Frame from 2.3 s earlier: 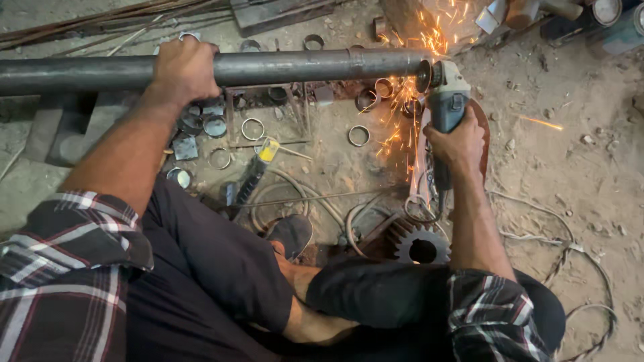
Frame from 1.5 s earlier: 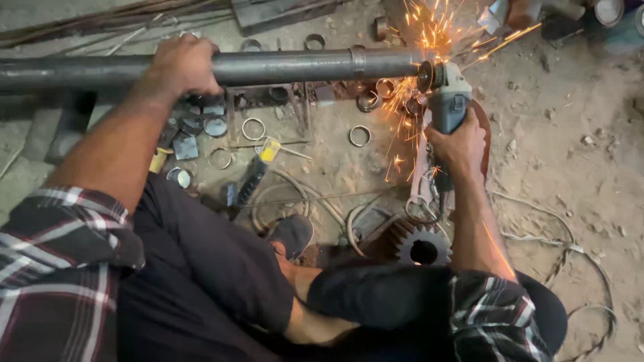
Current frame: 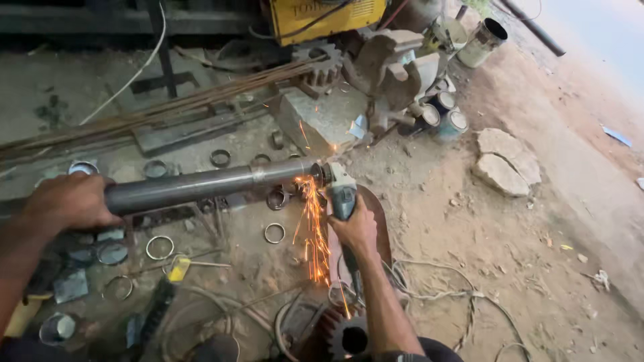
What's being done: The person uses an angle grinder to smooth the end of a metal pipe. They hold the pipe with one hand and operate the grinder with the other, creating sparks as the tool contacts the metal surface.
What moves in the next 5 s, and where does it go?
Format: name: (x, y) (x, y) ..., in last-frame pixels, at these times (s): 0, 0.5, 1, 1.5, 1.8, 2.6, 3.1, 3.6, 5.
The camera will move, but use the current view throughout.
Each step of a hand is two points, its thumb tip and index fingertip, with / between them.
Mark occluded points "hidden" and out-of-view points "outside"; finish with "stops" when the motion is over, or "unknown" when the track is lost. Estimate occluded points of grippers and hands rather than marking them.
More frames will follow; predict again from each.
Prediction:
long grey metal pipe: (161, 192) (134, 195) (129, 194) (127, 195) (128, 195) (126, 195) (122, 196) (118, 197) (114, 199)
angle grinder: (343, 201) (357, 198) (350, 198) (347, 200) (347, 201) (346, 198) (345, 199) (345, 201) (342, 210)
left hand: (127, 228)/(109, 186) (120, 225)/(100, 188) (106, 219)/(105, 185) (110, 218)/(106, 186) (108, 219)/(106, 186) (110, 219)/(106, 185) (105, 212)/(102, 188) (108, 218)/(100, 172) (102, 224)/(98, 189)

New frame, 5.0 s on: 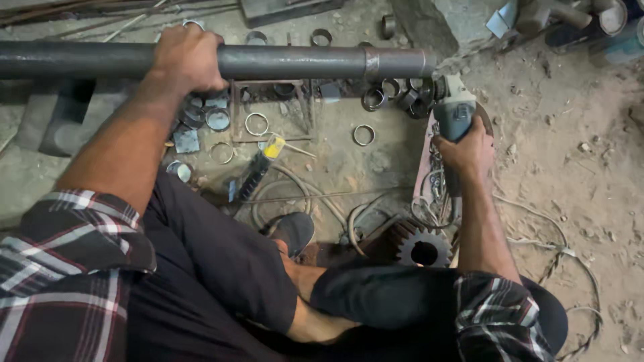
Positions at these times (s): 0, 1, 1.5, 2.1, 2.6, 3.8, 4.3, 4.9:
right hand: (436, 139)/(478, 115) (432, 133)/(475, 114) (432, 132)/(474, 112) (430, 131)/(478, 110) (427, 129)/(477, 107) (427, 132)/(463, 118) stops

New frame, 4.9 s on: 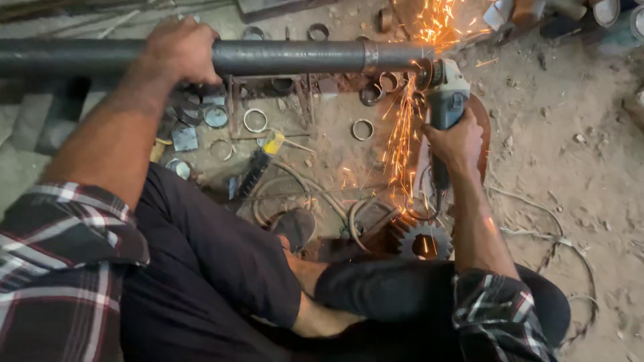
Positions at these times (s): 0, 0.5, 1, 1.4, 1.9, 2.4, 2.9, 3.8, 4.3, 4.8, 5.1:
angle grinder: (447, 108) (447, 107) (448, 108) (448, 108) (447, 109) (446, 110) (446, 110) (447, 112) (454, 101) (461, 105) (454, 105)
left hand: (220, 85)/(217, 45) (219, 82)/(216, 41) (216, 84)/(213, 46) (215, 80)/(211, 45) (218, 88)/(212, 48) (219, 87)/(214, 45) (217, 85)/(213, 44) (213, 73)/(211, 40) (214, 72)/(211, 41) (227, 86)/(215, 38) (223, 88)/(214, 44)
right hand: (425, 128)/(462, 112) (421, 128)/(462, 114) (426, 128)/(469, 110) (425, 128)/(465, 112) (425, 130)/(463, 114) (422, 128)/(462, 115) (424, 129)/(468, 109) (426, 130)/(472, 110) (432, 121)/(469, 102) (439, 123)/(474, 105) (433, 127)/(476, 105)

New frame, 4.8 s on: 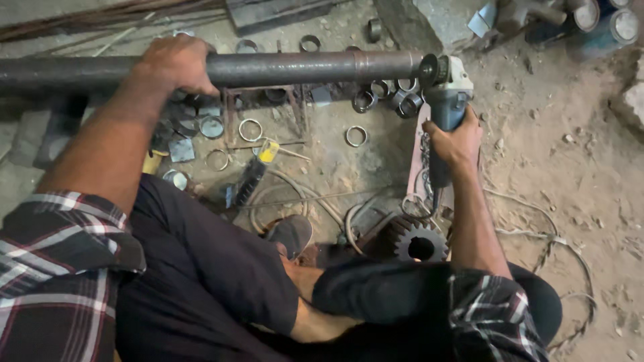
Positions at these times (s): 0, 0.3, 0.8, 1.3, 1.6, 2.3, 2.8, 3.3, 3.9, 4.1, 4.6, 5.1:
long grey metal pipe: (225, 69) (225, 70) (232, 71) (226, 69) (225, 69) (242, 69) (223, 67) stops
left hand: (221, 96)/(209, 50) (218, 98)/(208, 57) (218, 98)/(211, 68) (218, 99)/(209, 63) (217, 97)/(202, 60) (218, 96)/(203, 63) (213, 90)/(209, 57) (213, 87)/(207, 53) (211, 84)/(204, 54) (215, 91)/(203, 38) (215, 93)/(208, 53) (213, 93)/(207, 57)
right hand: (427, 126)/(460, 107) (422, 130)/(463, 108) (420, 125)/(450, 111) (420, 126)/(449, 113) (420, 125)/(443, 108) (420, 125)/(439, 105) (420, 127)/(452, 111) (420, 128)/(461, 109) (422, 128)/(452, 114) (419, 128)/(461, 108) stops

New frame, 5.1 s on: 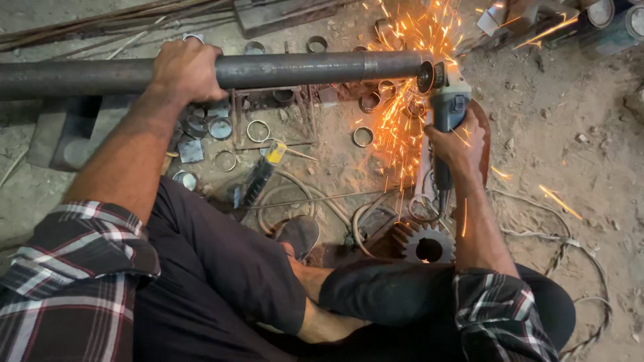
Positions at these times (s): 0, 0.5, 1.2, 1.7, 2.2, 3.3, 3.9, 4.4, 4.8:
long grey metal pipe: (230, 71) (231, 72) (232, 72) (233, 72) (233, 72) (238, 71) stops
angle grinder: (450, 110) (450, 111) (449, 113) (462, 105) (453, 107) (447, 114) (455, 117) (448, 117) (445, 118)
left hand: (223, 97)/(218, 63) (224, 97)/(218, 57) (221, 93)/(217, 59) (235, 98)/(224, 51) (230, 101)/(220, 64) (234, 100)/(218, 59) stops
right hand: (428, 130)/(465, 111) (427, 128)/(471, 108) (428, 133)/(473, 112) (440, 122)/(476, 102) (434, 126)/(468, 105) (424, 131)/(450, 120) (435, 132)/(462, 120) (430, 133)/(463, 116) (428, 134)/(459, 116)

